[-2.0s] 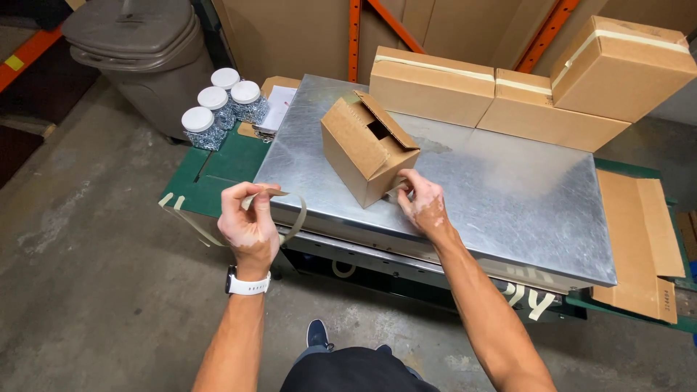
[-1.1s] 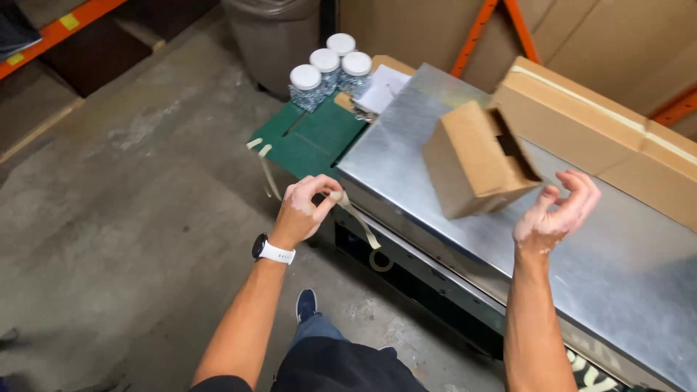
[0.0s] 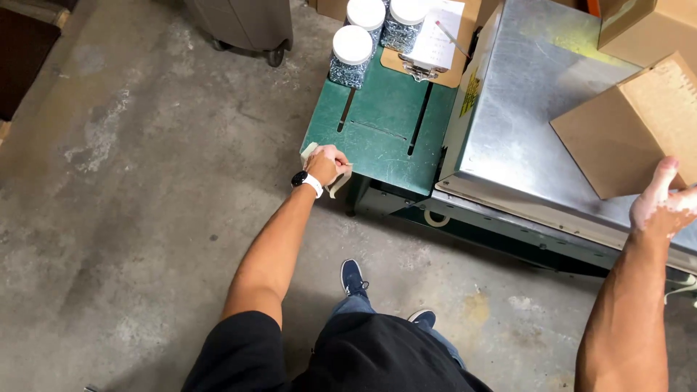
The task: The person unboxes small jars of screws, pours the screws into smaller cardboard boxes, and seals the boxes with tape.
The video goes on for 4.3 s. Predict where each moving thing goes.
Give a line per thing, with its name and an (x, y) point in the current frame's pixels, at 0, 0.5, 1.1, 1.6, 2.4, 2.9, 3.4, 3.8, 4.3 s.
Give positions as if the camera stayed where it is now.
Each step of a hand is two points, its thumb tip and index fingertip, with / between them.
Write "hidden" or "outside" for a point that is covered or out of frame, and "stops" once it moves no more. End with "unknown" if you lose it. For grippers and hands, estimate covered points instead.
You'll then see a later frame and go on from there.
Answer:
small cardboard box: (632, 131) (635, 131) (652, 127) (669, 131) (626, 150) (634, 134) (618, 146) (612, 147) (607, 160)
strip of masking tape: (342, 181) (348, 175) (355, 171) stops
white-lidded jar of screws: hidden hidden hidden outside outside outside outside (604, 155) outside
left hand: (352, 167)/(347, 167) (353, 166)/(342, 154) (352, 162)/(330, 137) (501, 72)/(477, 77) (598, 79)/(558, 87) (633, 128)/(610, 65) (593, 125)/(569, 92) (540, 154)/(549, 126) (644, 165)/outside
right hand: (673, 156)/(670, 183) (678, 156)/(677, 187) (682, 161)/outside (666, 189)/(653, 156) (639, 218)/(670, 178) (596, 200)/(644, 168) (632, 216)/(672, 104) (627, 210)/(669, 102) (633, 208)/(673, 104)

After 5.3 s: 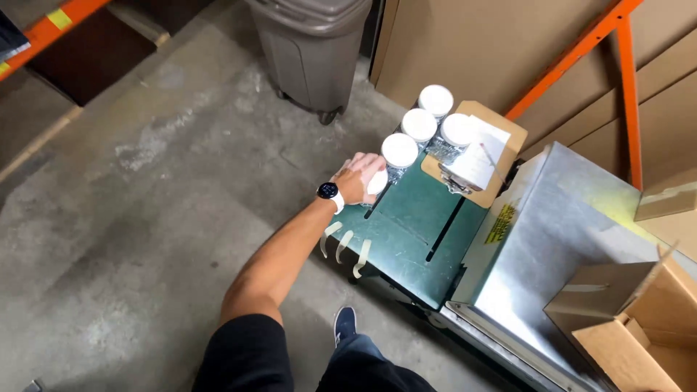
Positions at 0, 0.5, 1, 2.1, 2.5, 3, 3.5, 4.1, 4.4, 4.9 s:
small cardboard box: hidden hidden (652, 324) outside (654, 323) (656, 325) (658, 326) (652, 341) (626, 314) (649, 319)
strip of masking tape: hidden hidden hidden outside outside (676, 313) (684, 316) (668, 315) outside outside
left hand: (374, 199)/(381, 170) (381, 203)/(361, 169) (402, 201)/(367, 148) (678, 306)/(612, 296) (583, 291)/(570, 282) (569, 289)/(566, 286) (592, 291)/(577, 286) (574, 238)/(565, 234) (667, 225)/(651, 218) outside

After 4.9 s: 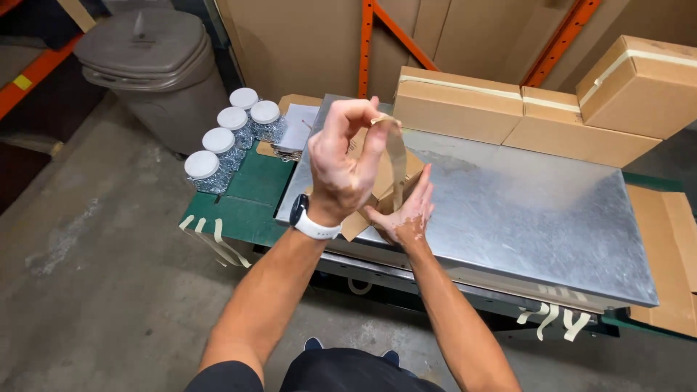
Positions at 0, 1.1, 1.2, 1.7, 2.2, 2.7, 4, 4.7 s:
small cardboard box: (387, 185) (361, 166) (359, 167) (361, 168) (364, 169) (366, 179) (394, 177) (373, 178)
strip of masking tape: (396, 158) (237, 271) (243, 265) (255, 244) (256, 250) (250, 253) stops
left hand: (381, 118)/(377, 117) (241, 241)/(241, 241) (248, 240)/(248, 239) (261, 233)/(259, 233) (262, 237)/(248, 212) (247, 205)/(230, 210) (322, 154)/(334, 147) (326, 206)/(316, 187)
right hand: (366, 213)/(430, 163) (372, 200)/(429, 169) (372, 202)/(424, 172) (379, 202)/(420, 173) (381, 205)/(423, 177) (386, 213)/(431, 181) (463, 219)/(454, 164) (424, 234)/(417, 214)

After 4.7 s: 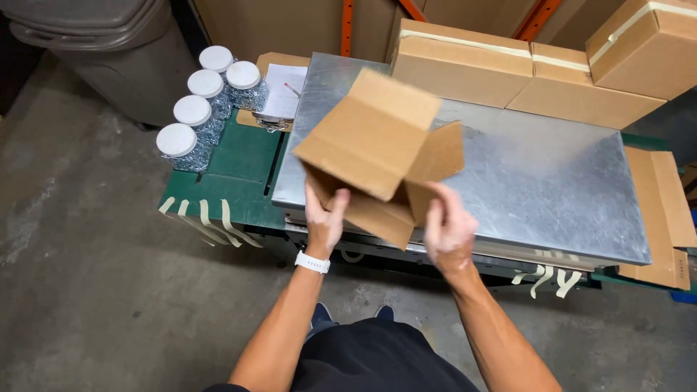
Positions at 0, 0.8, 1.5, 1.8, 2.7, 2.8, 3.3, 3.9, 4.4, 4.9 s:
small cardboard box: (379, 152) (433, 197) outside (668, 203) (675, 218) stops
small cardboard box: (645, 49) (645, 49) (645, 49) (645, 49) (645, 49) (645, 49) outside (444, 174) (434, 176) (437, 175)
strip of masking tape: (659, 8) (659, 8) (659, 8) (659, 8) (659, 8) (659, 8) (659, 8) (659, 8) (659, 8) (440, 161)
left hand: (328, 185)/(312, 164) (358, 228)/(376, 215) (364, 209)/(349, 202) (345, 199)/(329, 199) (588, 55)/(551, 43) (636, 18)/(576, 22) (672, 30)/(630, 16) (410, 186)/(396, 169) (386, 185)/(383, 176) (369, 173)/(376, 175)
right hand: (431, 209)/(424, 189) (492, 216)/(479, 230) outside (662, 243)/(657, 250) outside/(694, 100) outside outside (492, 186)/(491, 173) (485, 181)/(485, 177) (486, 180)/(488, 176)

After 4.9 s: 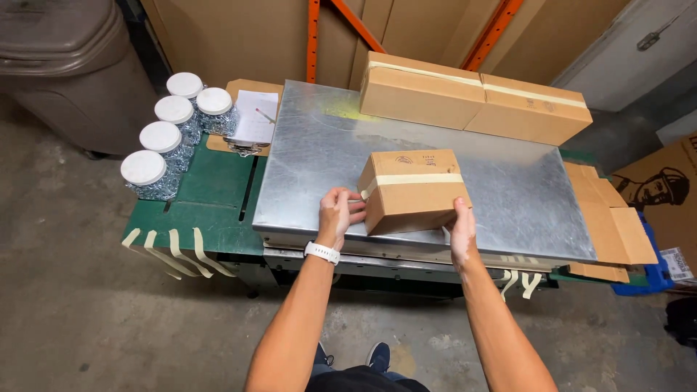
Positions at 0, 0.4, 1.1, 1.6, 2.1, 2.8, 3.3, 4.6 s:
small cardboard box: (414, 192) (407, 190) (396, 194) (390, 165) (396, 162) (388, 159) (408, 159) (408, 161)
strip of masking tape: (412, 180) (403, 178) (381, 176) (402, 145) (463, 215) (301, 322) (224, 278) (222, 249)
left hand: (351, 192)/(357, 194) (354, 186)/(353, 186) (332, 146)/(321, 139) (390, 105)/(388, 97) (472, 163)/(476, 160) (289, 305)/(288, 292) (241, 251)/(238, 251) (226, 223)/(212, 200)
right hand: (458, 194)/(458, 190) (450, 198)/(451, 195) (407, 243)/(448, 175) (375, 219)/(440, 174) (373, 218)/(438, 174) (377, 214)/(444, 174) (385, 207)/(455, 194) (382, 206)/(454, 193)

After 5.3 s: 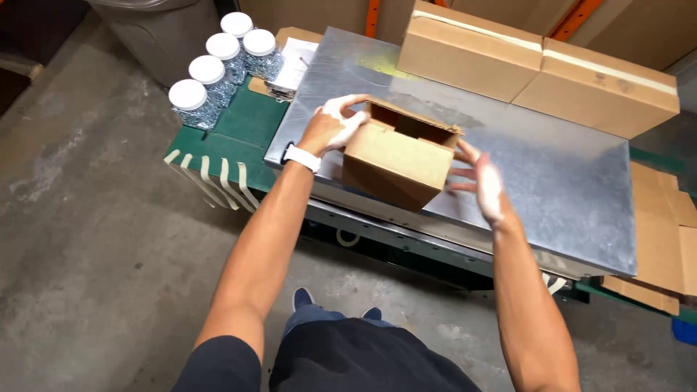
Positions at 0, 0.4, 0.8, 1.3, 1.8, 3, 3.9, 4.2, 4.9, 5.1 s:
small cardboard box: (400, 152) (402, 141) (416, 149) (406, 143) (401, 158) (399, 151) (424, 147) (427, 148) (422, 151) (430, 161)
white-lidded jar of screws: hidden (408, 156) (408, 156) (408, 156) (408, 156) (332, 59) (251, 86) (255, 86) (243, 80) (243, 80)
left hand: (366, 110)/(369, 94) (389, 91)/(369, 100) (405, 119)/(368, 66) (366, 110)/(371, 102) (395, 100)/(383, 92) (326, 87)/(329, 9) (273, 108)/(263, 76) (277, 108)/(268, 78) (366, 193)/(383, 117) (380, 207)/(388, 131)
right hand: (456, 172)/(459, 140) (399, 187)/(416, 156) (407, 203)/(467, 155) (414, 193)/(437, 190) (413, 206)/(437, 119) (416, 200)/(441, 117) (420, 197)/(473, 129) (424, 199)/(478, 132) (466, 163)/(478, 124) (511, 178)/(496, 167)

